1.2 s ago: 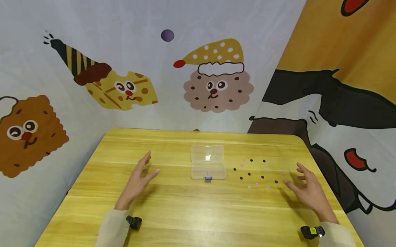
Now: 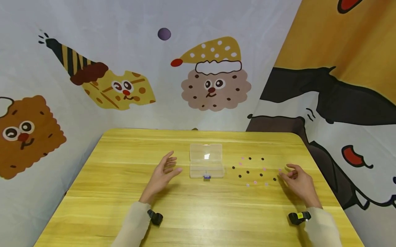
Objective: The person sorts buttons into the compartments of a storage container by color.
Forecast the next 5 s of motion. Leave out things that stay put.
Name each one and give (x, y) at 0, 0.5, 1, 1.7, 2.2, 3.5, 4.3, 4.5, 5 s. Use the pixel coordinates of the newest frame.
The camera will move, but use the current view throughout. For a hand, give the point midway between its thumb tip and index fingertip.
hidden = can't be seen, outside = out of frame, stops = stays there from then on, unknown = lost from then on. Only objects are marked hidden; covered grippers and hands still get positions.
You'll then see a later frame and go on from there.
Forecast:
left hand: (177, 160) (186, 161) (191, 163) (194, 167) stops

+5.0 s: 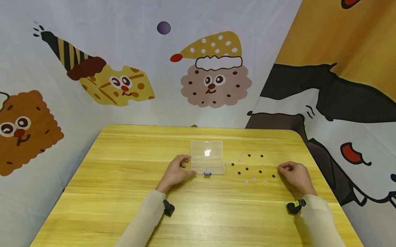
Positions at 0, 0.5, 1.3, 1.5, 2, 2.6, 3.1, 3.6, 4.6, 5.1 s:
pink button: (278, 167) (279, 167) (278, 167) (278, 166) (279, 167) (277, 166) (273, 164) (267, 161) (251, 159) (243, 158)
right hand: (281, 168) (281, 169) (281, 168) (280, 168) (282, 168) (280, 167) (276, 164) (269, 162) (254, 161) (245, 160)

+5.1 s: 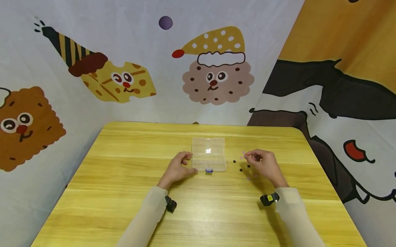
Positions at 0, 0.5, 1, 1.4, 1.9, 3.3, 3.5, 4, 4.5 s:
pink button: (245, 156) (237, 155) (225, 154) (219, 154) (214, 154) (209, 159) stops
right hand: (247, 157) (239, 156) (227, 156) (221, 156) (215, 156) (225, 155) (229, 155) (240, 157) (254, 159)

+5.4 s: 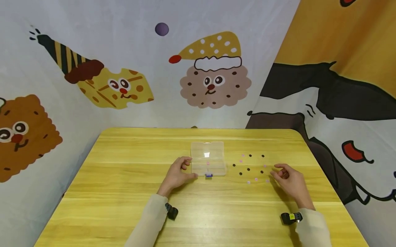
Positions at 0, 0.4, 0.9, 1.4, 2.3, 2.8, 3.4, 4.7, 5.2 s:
black button: (275, 176) (275, 176) (275, 176) (275, 176) (275, 176) (275, 176) (275, 176) (268, 171) (263, 168)
right hand: (275, 170) (281, 173) (279, 177) (278, 176) (277, 176) (278, 177) (278, 178) (271, 172) (265, 170)

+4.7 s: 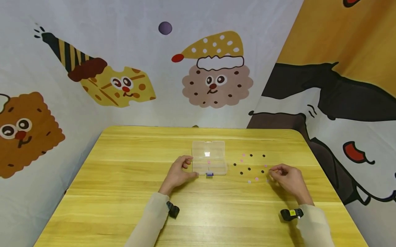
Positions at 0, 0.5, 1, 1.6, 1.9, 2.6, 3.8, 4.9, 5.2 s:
black button: (269, 171) (264, 168) (255, 166) (248, 167) (241, 167) (229, 166) (219, 170) stops
right hand: (272, 172) (266, 169) (258, 167) (250, 169) (243, 169) (231, 168) (224, 167) (236, 167) (243, 168)

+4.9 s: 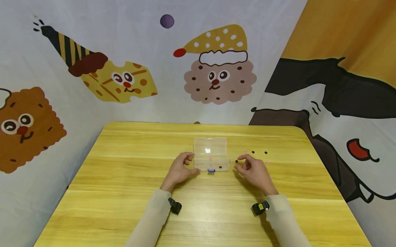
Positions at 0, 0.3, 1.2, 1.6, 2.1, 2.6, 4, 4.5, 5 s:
right hand: (238, 164) (245, 165) (265, 167) (273, 168) (273, 176) (272, 177) stops

